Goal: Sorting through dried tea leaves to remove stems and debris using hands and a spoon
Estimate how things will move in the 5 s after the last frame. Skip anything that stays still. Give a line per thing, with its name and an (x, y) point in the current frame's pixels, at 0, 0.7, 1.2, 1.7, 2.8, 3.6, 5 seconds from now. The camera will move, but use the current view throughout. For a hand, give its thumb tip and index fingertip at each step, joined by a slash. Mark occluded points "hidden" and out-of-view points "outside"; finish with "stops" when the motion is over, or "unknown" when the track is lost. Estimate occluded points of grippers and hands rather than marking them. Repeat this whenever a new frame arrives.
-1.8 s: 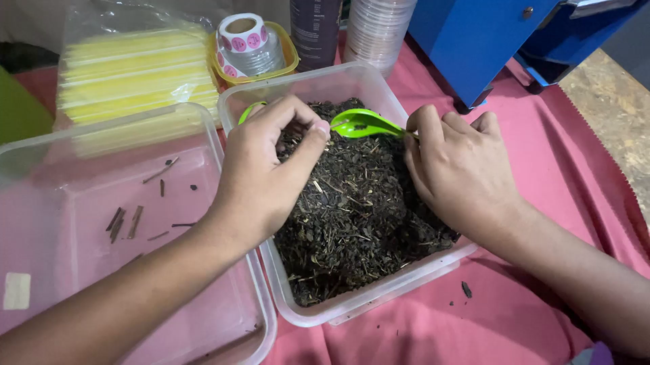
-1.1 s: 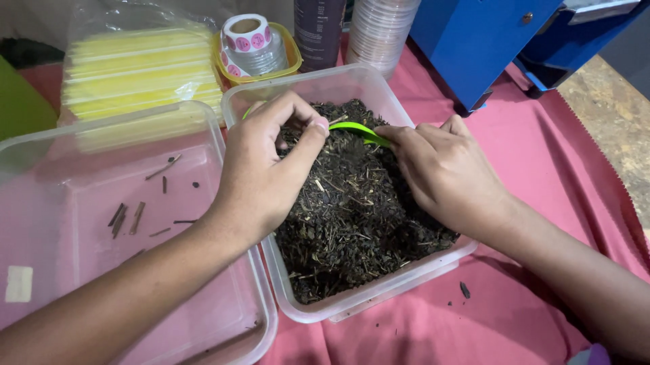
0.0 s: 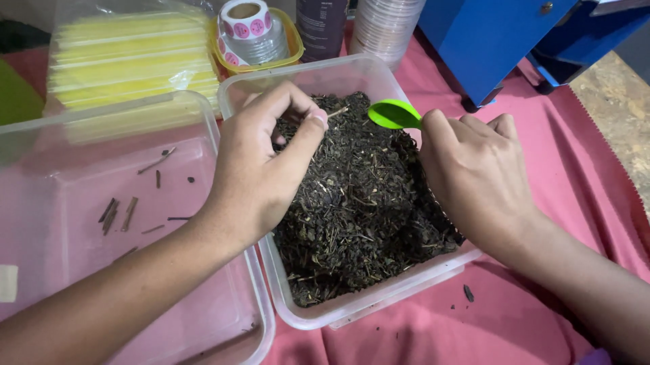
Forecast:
green plastic spoon: (400, 116) (380, 149) (388, 147) (362, 164) (376, 144) (365, 206) (397, 111)
right hand: (431, 133)/(440, 144) (404, 161)/(399, 158) (413, 148)/(405, 148) (410, 171)/(386, 155) (397, 151)/(399, 148) (396, 203)/(396, 205) (434, 147)/(419, 123)

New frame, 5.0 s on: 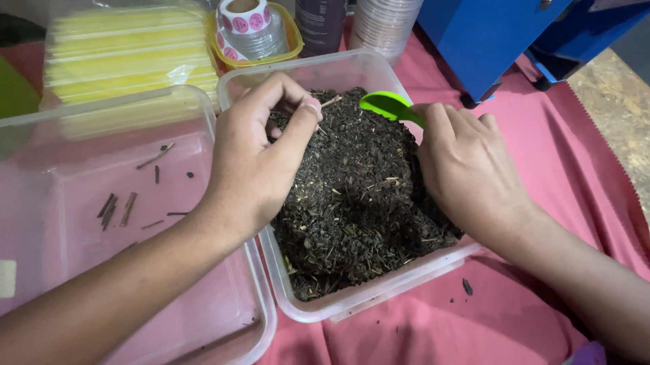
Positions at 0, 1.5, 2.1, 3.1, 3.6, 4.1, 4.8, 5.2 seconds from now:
green plastic spoon: (396, 107) (389, 161) (357, 169) (373, 152) (366, 165) (358, 176) (384, 139) (387, 137)
thin light brown tea stem: (329, 102) (329, 102) (324, 98) (320, 92) (322, 94) (327, 98) (337, 109) (342, 112)
left hand: (315, 106)/(315, 122) (316, 106)/(316, 122) (309, 100)/(312, 116) (308, 106)/(305, 108) (309, 105)/(313, 112) (314, 108)/(312, 115) (327, 125)/(324, 119) (331, 126)/(328, 122)
right hand: (433, 144)/(418, 119) (428, 150)/(397, 155) (394, 178)/(374, 156) (399, 167)/(384, 145) (407, 174)/(391, 158) (393, 185)/(377, 161) (415, 135)/(413, 130) (420, 142)/(440, 135)

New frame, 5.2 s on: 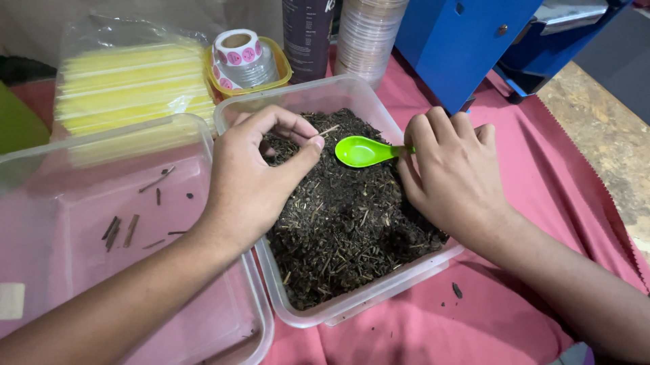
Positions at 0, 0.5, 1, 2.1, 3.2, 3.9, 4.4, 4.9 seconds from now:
thin light brown tea stem: (327, 131) (343, 150) (361, 175) (372, 176) stops
left hand: (318, 143)/(314, 140) (333, 158)/(328, 155) (354, 175)/(348, 175) (366, 182)/(363, 178) (363, 176)/(356, 173) stops
right hand: (401, 156)/(419, 148) (393, 155)/(390, 130) (371, 180)/(373, 166) (388, 176)/(378, 173) (386, 177)/(381, 174) (387, 180)/(379, 169) (384, 178)/(380, 168) (386, 175)/(385, 169)

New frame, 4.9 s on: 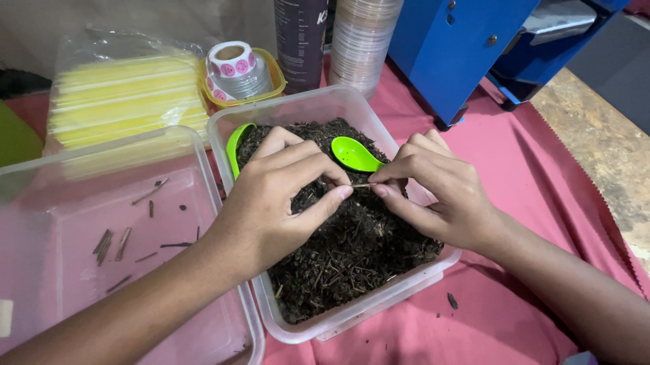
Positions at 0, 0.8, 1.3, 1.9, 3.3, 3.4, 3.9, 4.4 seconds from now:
left hand: (351, 190)/(344, 188) (350, 193)/(341, 192) (349, 197)/(341, 195) (348, 198)/(343, 198) (353, 193)/(345, 192) (352, 192)/(346, 193) (353, 196)/(345, 200) (354, 196)/(349, 200)

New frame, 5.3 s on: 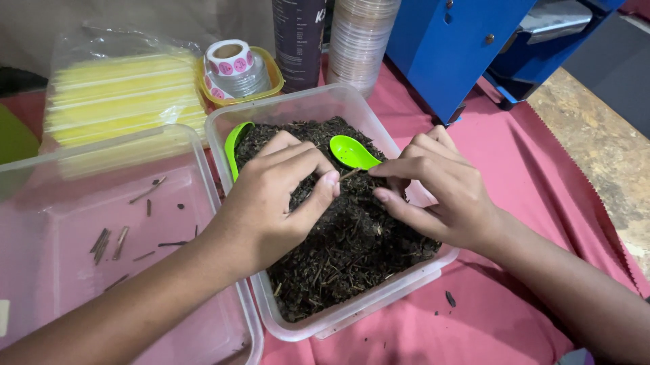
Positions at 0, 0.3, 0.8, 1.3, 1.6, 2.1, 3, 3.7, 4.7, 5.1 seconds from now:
thin light brown tea stem: (348, 174) (351, 183) (361, 194) (360, 195) (361, 191) (359, 190) (361, 190) stops
left hand: (336, 175)/(329, 193) (340, 182)/(328, 197) (349, 196)/(334, 205) (352, 195)/(335, 202) (348, 194)/(340, 199) (346, 192)/(335, 197) (350, 192)/(342, 194) (354, 200)/(341, 203) (351, 193)/(338, 201) (356, 199)/(344, 200)
right hand: (376, 191)/(375, 173) (370, 192)/(369, 173) (372, 195)/(376, 185) (369, 198)/(373, 188) (371, 194)/(377, 188) (369, 196)/(373, 194) (374, 195)/(376, 185) stops

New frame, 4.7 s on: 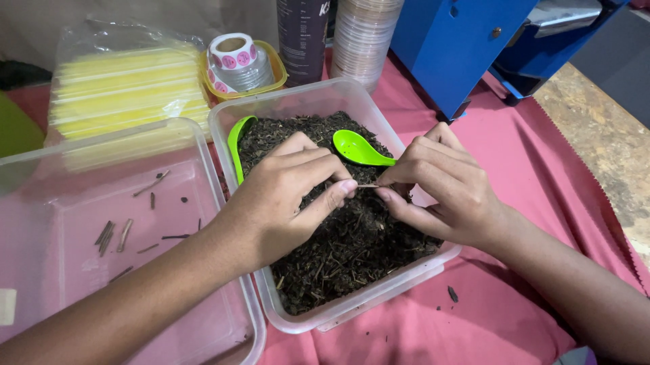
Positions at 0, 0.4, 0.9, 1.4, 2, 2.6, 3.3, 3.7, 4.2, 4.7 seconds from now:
green plastic spoon: (363, 150) (363, 150) (363, 150) (365, 154) (375, 131) (359, 163) (376, 148) (381, 169) (349, 174) (373, 202)
thin light brown tea stem: (367, 186) (368, 186) (359, 184) (326, 130) (335, 149) (324, 132) stops
left hand: (355, 186)/(342, 195) (360, 192)/(348, 194) (351, 184)/(338, 190) (318, 140)/(316, 161) (329, 160)/(317, 160) (319, 145)/(311, 153) stops
right hand: (377, 189)/(382, 184) (376, 190)/(382, 181) (398, 150)/(403, 149) (397, 164)/(417, 157) (419, 133)/(420, 146) (384, 169)/(382, 167) (397, 158)/(414, 174) (396, 184)/(417, 188) (373, 190)/(374, 184) (411, 215)/(405, 207)

